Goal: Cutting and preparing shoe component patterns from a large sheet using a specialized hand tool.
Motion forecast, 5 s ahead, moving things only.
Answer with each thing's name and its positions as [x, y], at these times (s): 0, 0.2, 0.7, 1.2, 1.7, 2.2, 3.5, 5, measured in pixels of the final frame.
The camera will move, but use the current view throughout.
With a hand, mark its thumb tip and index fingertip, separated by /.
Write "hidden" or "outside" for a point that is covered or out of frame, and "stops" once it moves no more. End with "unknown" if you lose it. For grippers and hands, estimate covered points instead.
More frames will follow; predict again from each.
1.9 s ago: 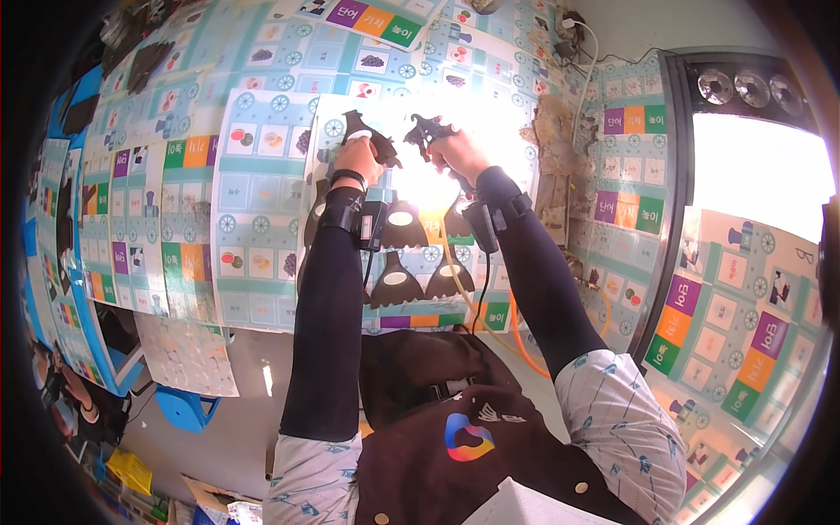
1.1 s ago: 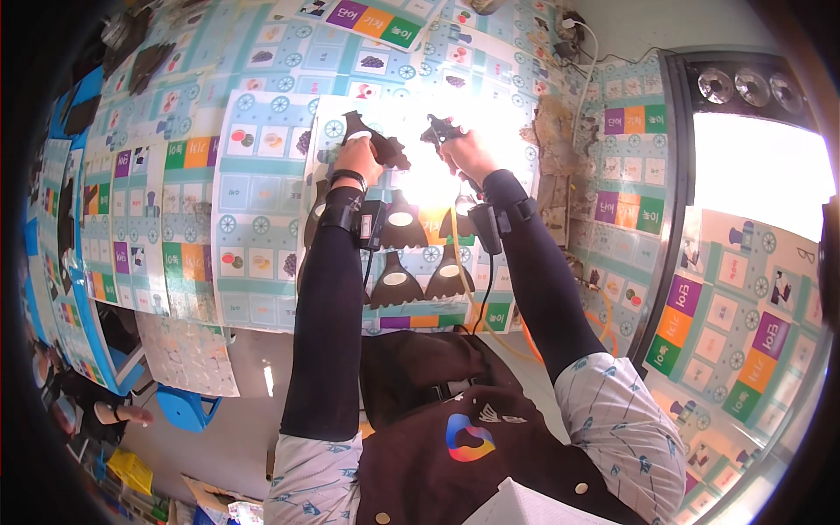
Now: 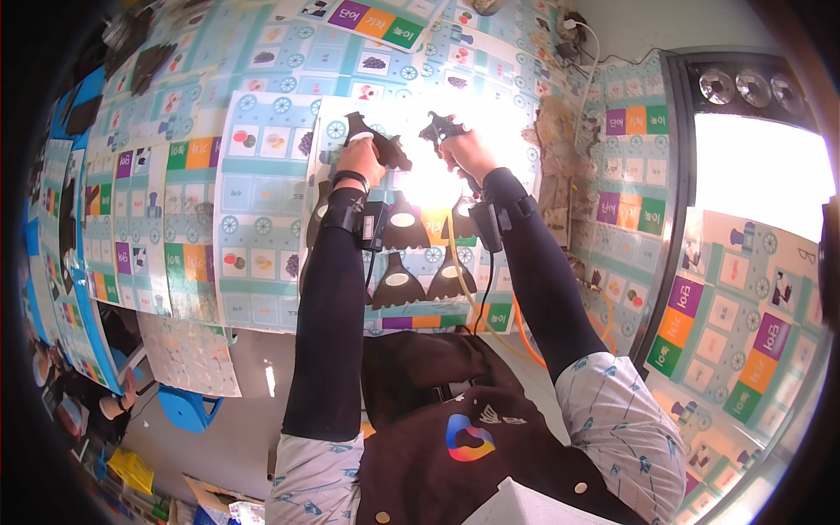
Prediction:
black spray gun with hoses: [444, 131] [446, 129] [481, 142] [542, 213] [555, 257] [530, 272] [503, 273] [509, 299]
left hand: [382, 167]/[372, 155] [383, 167]/[373, 156] [395, 156]/[386, 145] [339, 183]/[337, 176] [224, 356]/[219, 352] [208, 387]/[205, 383] [156, 499]/[149, 489] outside
right hand: [446, 147]/[443, 153] [446, 143]/[446, 153] [480, 157]/[469, 154] [554, 231]/[541, 226] [563, 279]/[549, 259] [537, 294]/[521, 271] [494, 291]/[487, 267] [519, 311]/[503, 296]

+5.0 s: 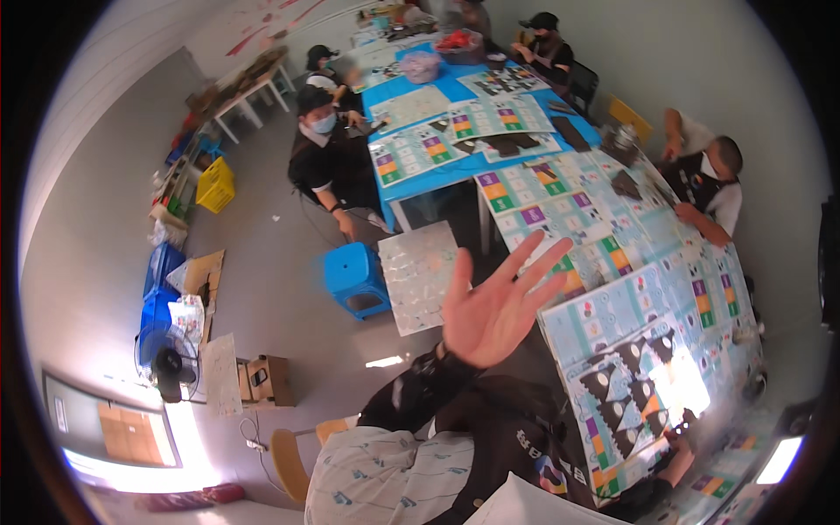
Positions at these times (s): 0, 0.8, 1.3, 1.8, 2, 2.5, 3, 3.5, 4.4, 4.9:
black spray gun with hoses: [679, 434] [681, 431] [675, 436] [675, 444] [675, 434] [684, 364] [676, 351] stops
left hand: [460, 253]/[546, 245] [599, 384]/[612, 402] [570, 460]/[631, 377] [591, 380]/[591, 364] [597, 337]/[594, 322] [573, 310]/[571, 309] stops
right hand: [678, 442]/[675, 434] [676, 442]/[676, 432] [664, 446]/[660, 440] [669, 451]/[672, 439] [674, 441]/[675, 430] [681, 368]/[676, 367] [674, 353]/[671, 355] [672, 359]/[671, 360] [677, 356]/[675, 360] [675, 353]/[672, 354]

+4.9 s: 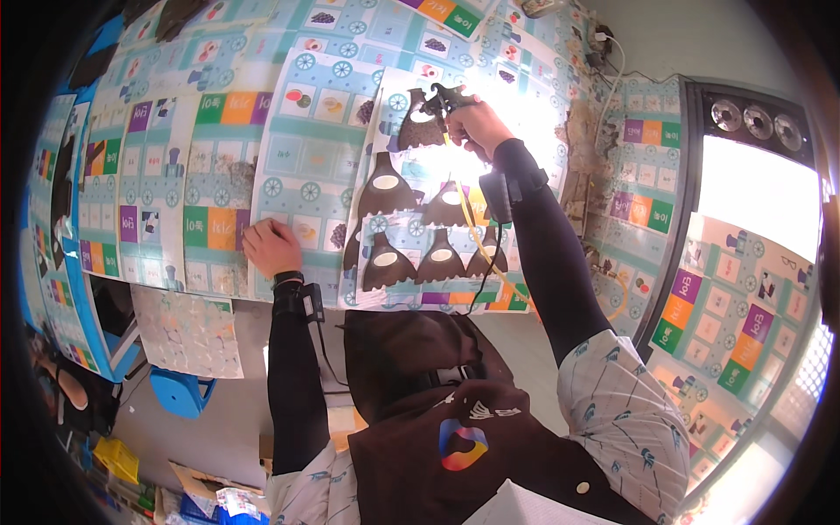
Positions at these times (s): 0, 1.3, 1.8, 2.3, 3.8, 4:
black spray gun with hoses: [450, 104] [523, 189] [525, 254] hidden [535, 287] [535, 287]
left hand: [275, 221]/[272, 224] [272, 220]/[268, 224] [171, 354]/[152, 354] outside [322, 403]/[317, 394] [335, 402]/[330, 395]
right hand: [454, 122]/[451, 124] [522, 207]/[525, 192] [528, 256]/[538, 246] outside/[501, 516] [489, 275]/[493, 269] [484, 265]/[489, 261]

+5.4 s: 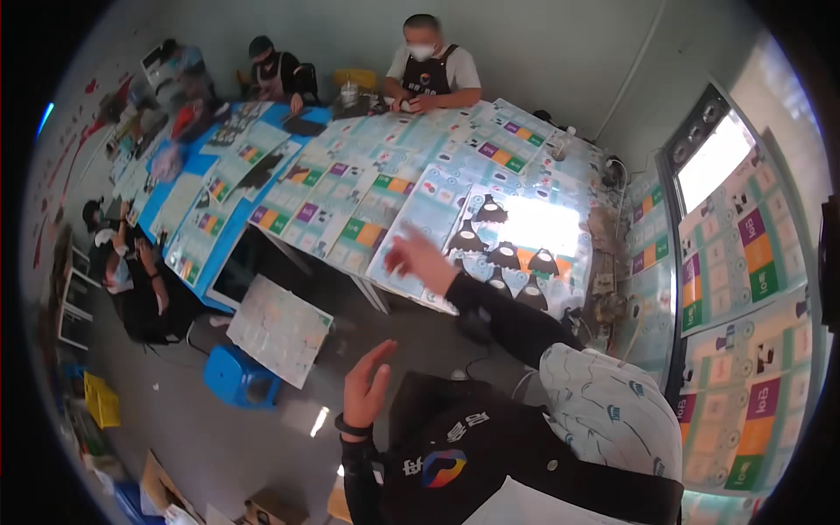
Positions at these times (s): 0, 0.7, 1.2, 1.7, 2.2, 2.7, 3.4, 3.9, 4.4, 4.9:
dark brown shoe piece with oval hole: [491, 211] [491, 211] [491, 211] [491, 211] [491, 211] [491, 211] [491, 211] [491, 211] [472, 207] [465, 195]
printed sheet carrying brown shoe pieces: [511, 255] [511, 255] [511, 255] [511, 255] [511, 255] [511, 255] [511, 255] [489, 256] [485, 248] [486, 240]
left hand: [388, 366]/[389, 342] [261, 394]/[268, 378] [363, 450]/[385, 442] [359, 449]/[360, 440] [345, 443]/[346, 440] [337, 462]/[345, 463] [355, 438]/[356, 439] [366, 416]/[369, 417] [380, 425]/[381, 426] [374, 420]/[377, 421]
right hand: [400, 248]/[389, 240] [424, 296]/[409, 300] [493, 338]/[489, 345] [537, 349]/[538, 352] [533, 334]/[537, 338] [567, 253]/[567, 255] [545, 320]/[547, 321] [518, 320]/[515, 321] [515, 303]/[518, 299] [522, 299]/[525, 295]

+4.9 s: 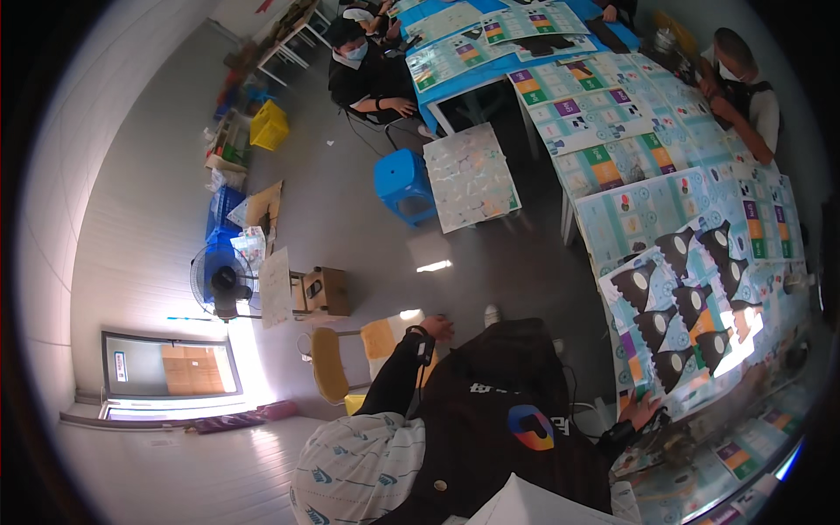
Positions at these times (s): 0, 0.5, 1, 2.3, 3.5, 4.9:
dark brown shoe piece with oval hole: [715, 241] [692, 204] [634, 153] [511, 119] [360, 105] [387, 97]
printed sheet carrying brown shoe pieces: [690, 307] [681, 285] [646, 244] [534, 188] [388, 128] [405, 121]
left hand: [450, 321]/[451, 325] [444, 303]/[444, 300] [372, 260]/[348, 249] [428, 306]/[445, 301] [416, 234]/[417, 227] [395, 244]/[402, 242]
right hand: [651, 392]/[658, 392] [657, 388]/[668, 384] [653, 358]/[668, 351] [591, 321]/[601, 305] [487, 200]/[486, 192] [475, 203]/[478, 196]

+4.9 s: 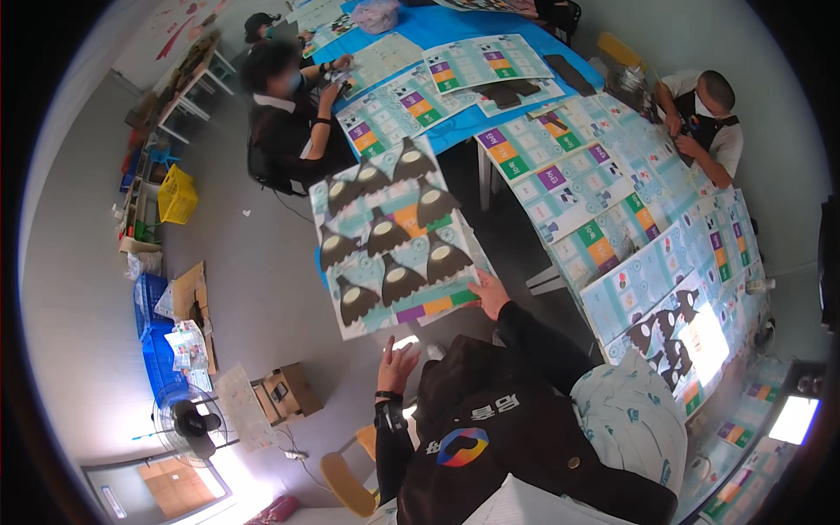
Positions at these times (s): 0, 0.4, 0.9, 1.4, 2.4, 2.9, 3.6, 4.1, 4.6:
dark brown shoe piece with oval hole: [340, 193] [409, 122] [413, 99] [432, 99] hidden hidden hidden hidden hidden
printed sheet carrying brown shoe pieces: [390, 235] [415, 164] [400, 134] [409, 125] [409, 125] [409, 125] [400, 119] [387, 123] [390, 122]
left hand: [396, 352]/[395, 341] [358, 406]/[357, 399] [321, 377]/[324, 374] [374, 326]/[379, 325] [498, 288]/[495, 287] [361, 224]/[381, 210] [375, 149]/[384, 140] [361, 160]/[367, 153] [376, 192]/[386, 184]
right hand: [467, 284]/[463, 272] [453, 239]/[457, 229] [398, 201]/[403, 193] [504, 306]/[507, 305] [629, 404]/[631, 399] [629, 394]/[629, 391] [578, 344]/[580, 345] [568, 355]/[569, 355] [577, 375]/[578, 374]

